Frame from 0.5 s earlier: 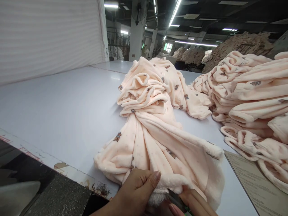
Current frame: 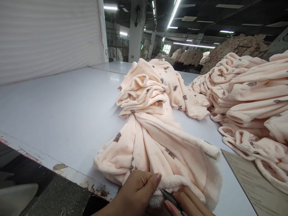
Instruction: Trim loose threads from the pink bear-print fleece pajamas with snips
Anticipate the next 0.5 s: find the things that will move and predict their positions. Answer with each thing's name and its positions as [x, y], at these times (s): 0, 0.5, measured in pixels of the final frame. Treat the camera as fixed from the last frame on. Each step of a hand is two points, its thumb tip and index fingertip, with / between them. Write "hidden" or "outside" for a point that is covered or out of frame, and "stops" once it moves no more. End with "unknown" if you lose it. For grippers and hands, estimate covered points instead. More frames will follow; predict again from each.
left hand: [162, 174]/[153, 197] [159, 213]/outside

